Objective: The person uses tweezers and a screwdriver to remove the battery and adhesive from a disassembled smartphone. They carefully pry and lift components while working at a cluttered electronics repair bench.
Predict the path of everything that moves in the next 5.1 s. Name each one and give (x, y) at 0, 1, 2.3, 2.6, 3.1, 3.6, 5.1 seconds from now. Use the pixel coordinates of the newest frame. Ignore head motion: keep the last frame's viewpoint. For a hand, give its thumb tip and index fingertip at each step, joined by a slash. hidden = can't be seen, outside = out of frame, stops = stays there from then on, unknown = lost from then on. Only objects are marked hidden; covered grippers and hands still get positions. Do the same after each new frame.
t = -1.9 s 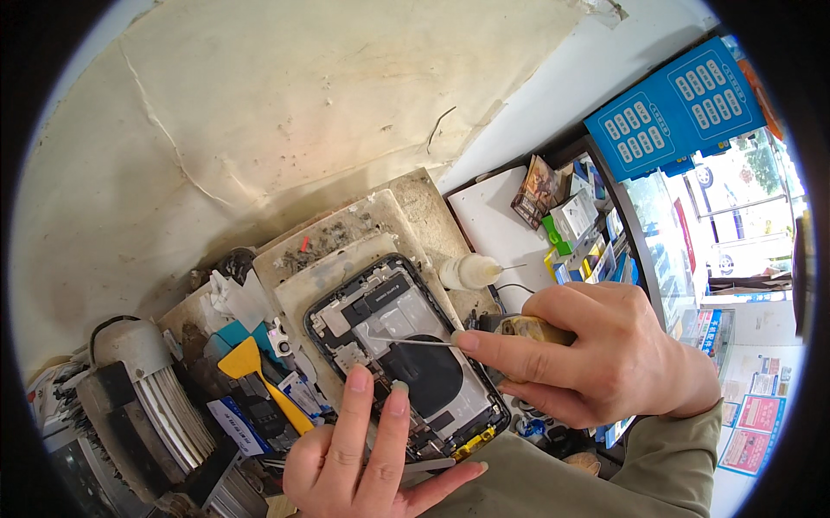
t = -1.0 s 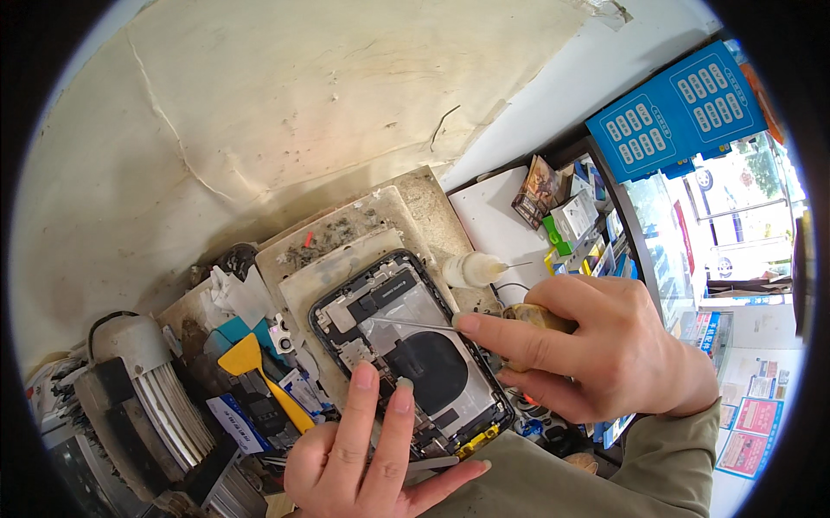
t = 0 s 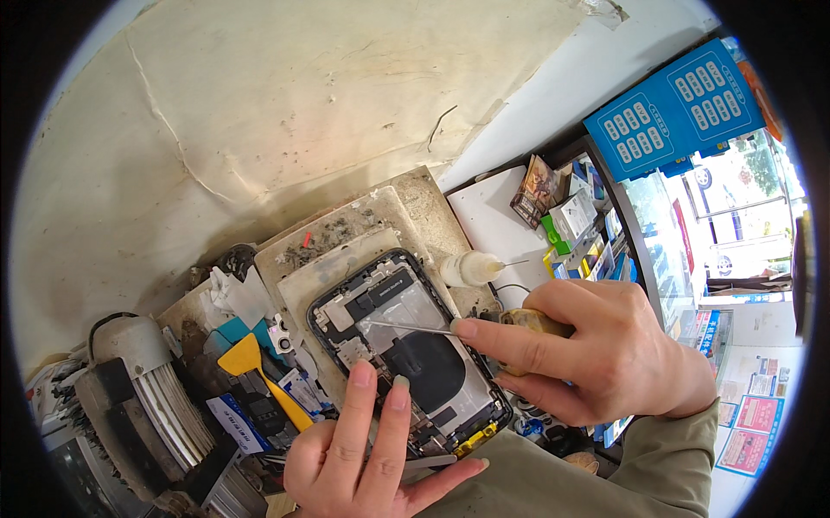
yellowish electric screwdriver with thin metal shaft: (520, 326) (519, 327) (531, 477) (512, 517) (572, 401) (548, 324) (538, 327)
metal tweezers: (419, 462) (419, 464) outside outside outside (419, 496) (415, 465)
left hand: (479, 459)/(411, 377) (466, 455)/(402, 377) outside/(436, 491) outside (363, 494)/(353, 490) (466, 462)/(408, 418) (467, 452)/(392, 396)
right hand: (521, 375)/(475, 330) (517, 375)/(472, 332) (556, 471)/(485, 495) (531, 497)/outside (558, 439)/(536, 398) (532, 369)/(498, 322) (528, 370)/(490, 327)

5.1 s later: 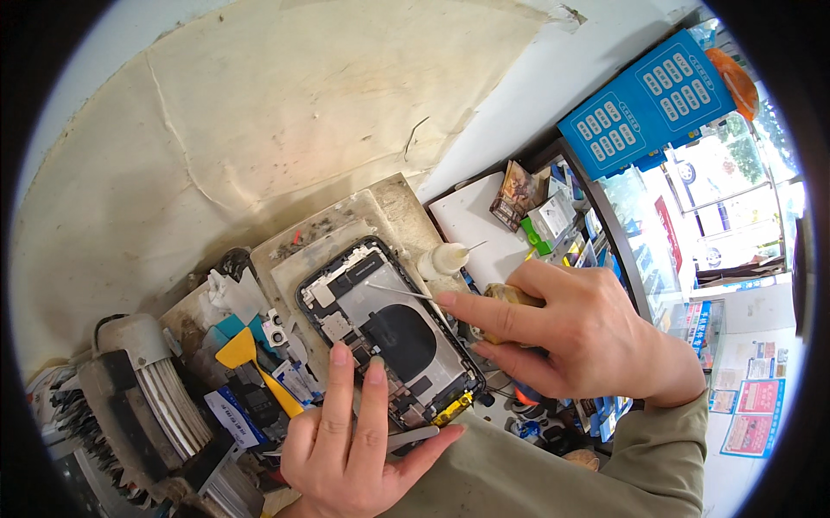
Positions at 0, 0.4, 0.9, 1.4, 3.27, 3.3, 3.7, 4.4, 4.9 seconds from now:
yellowish electric screwdriver with thin metal shaft: (502, 302) (514, 303) (515, 301) (514, 308) (543, 389) (544, 388) (539, 388) (548, 430) outside
metal tweezers: (399, 439) (399, 437) (399, 437) (399, 437) (394, 434) (394, 434) (393, 435) (406, 510) hidden
left hand: (450, 430)/(373, 368) (450, 429)/(372, 367) (450, 426)/(373, 366) (447, 425)/(372, 366) (442, 413)/(367, 355) (441, 413)/(367, 354) (440, 413)/(366, 355) (449, 482)/(394, 445) outside
right hand: (498, 344)/(456, 302) (508, 349)/(467, 298) (506, 346)/(468, 295) (512, 356)/(473, 305) (519, 426)/(504, 380) (518, 426)/(504, 379) (518, 423)/(501, 376) (536, 453)/(505, 439) outside

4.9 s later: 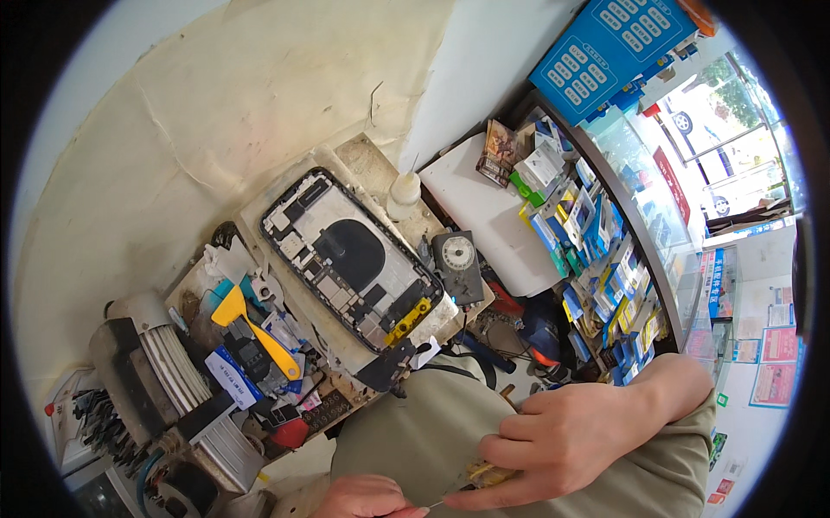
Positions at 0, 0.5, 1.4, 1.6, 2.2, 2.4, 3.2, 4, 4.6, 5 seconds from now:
yellowish electric screwdriver with thin metal shaft: (490, 474) (538, 402) (520, 283) (514, 286) (519, 294) (518, 296) (511, 300) (494, 297) (488, 289) (494, 289)
opened smartphone chassis: (349, 256) (349, 256) (352, 254) (352, 254) (351, 255) (350, 253) (346, 256) (335, 259) stops
left hand: (424, 509)/outside (344, 481)/(336, 472) (415, 350)/(339, 288) (415, 349)/(340, 285) (416, 349)/(339, 285) (416, 349)/(340, 285) (406, 348)/(365, 299) (397, 345)/(343, 290) (401, 340)/(340, 279) (402, 340)/(340, 279)
right hand: (509, 470)/(447, 493) (545, 423)/(492, 432) (509, 336)/(472, 276) (502, 341)/(467, 280) (504, 348)/(470, 285) (504, 351)/(471, 286) (498, 349)/(467, 285) (488, 340)/(452, 279) (477, 337)/(443, 272) (485, 335)/(450, 272)

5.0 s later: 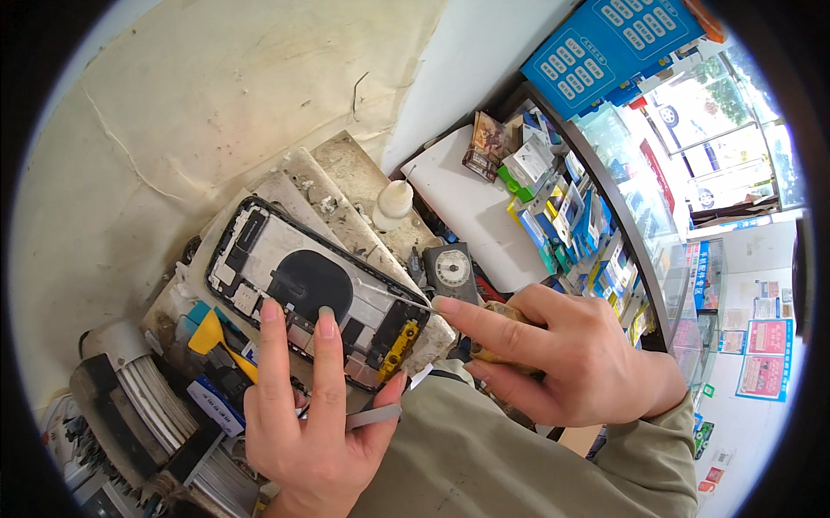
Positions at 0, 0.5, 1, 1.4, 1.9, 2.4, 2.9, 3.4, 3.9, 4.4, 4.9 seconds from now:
yellowish electric screwdriver with thin metal shaft: (498, 321) (523, 333) (536, 333) (512, 322) (539, 333) (524, 331) (517, 325) (511, 324) (505, 319) (512, 320) (504, 317)
right hand: (486, 367)/(450, 306) (507, 371)/(472, 309) (527, 367)/(489, 300) (503, 362)/(463, 305) (525, 372)/(490, 315) (514, 370)/(474, 317) (506, 370)/(466, 314) (502, 368)/(459, 317) (498, 364)/(454, 311) (508, 361)/(463, 310) (506, 357)/(459, 307)

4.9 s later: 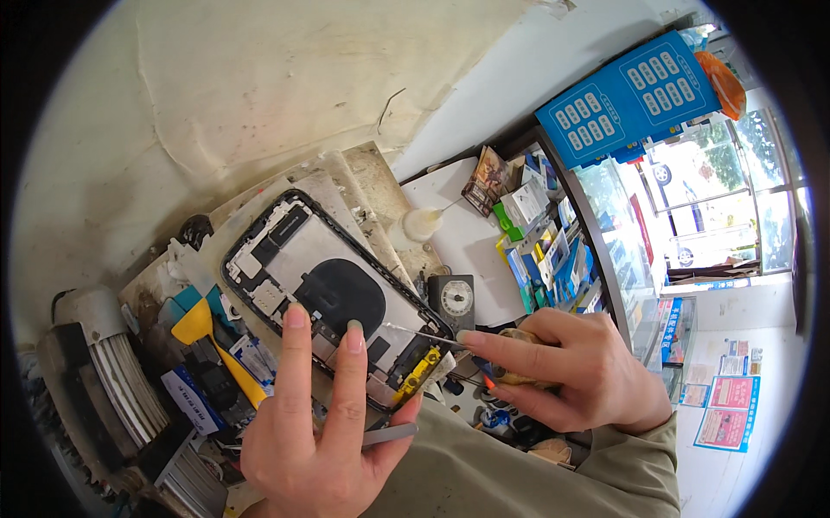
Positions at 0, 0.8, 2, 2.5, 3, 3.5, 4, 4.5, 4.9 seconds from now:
yellowish electric screwdriver with thin metal shaft: (511, 352) (551, 354) (542, 352) (526, 341) (524, 337) (519, 335) (526, 334) (534, 328) (529, 338)
right hand: (505, 389)/(474, 338) (541, 396)/(517, 339) (533, 384)/(505, 336) (523, 375)/(486, 337) (520, 373)/(481, 336) (516, 376)/(476, 339) (524, 373)/(483, 339) (529, 367)/(491, 334) (526, 384)/(489, 351)

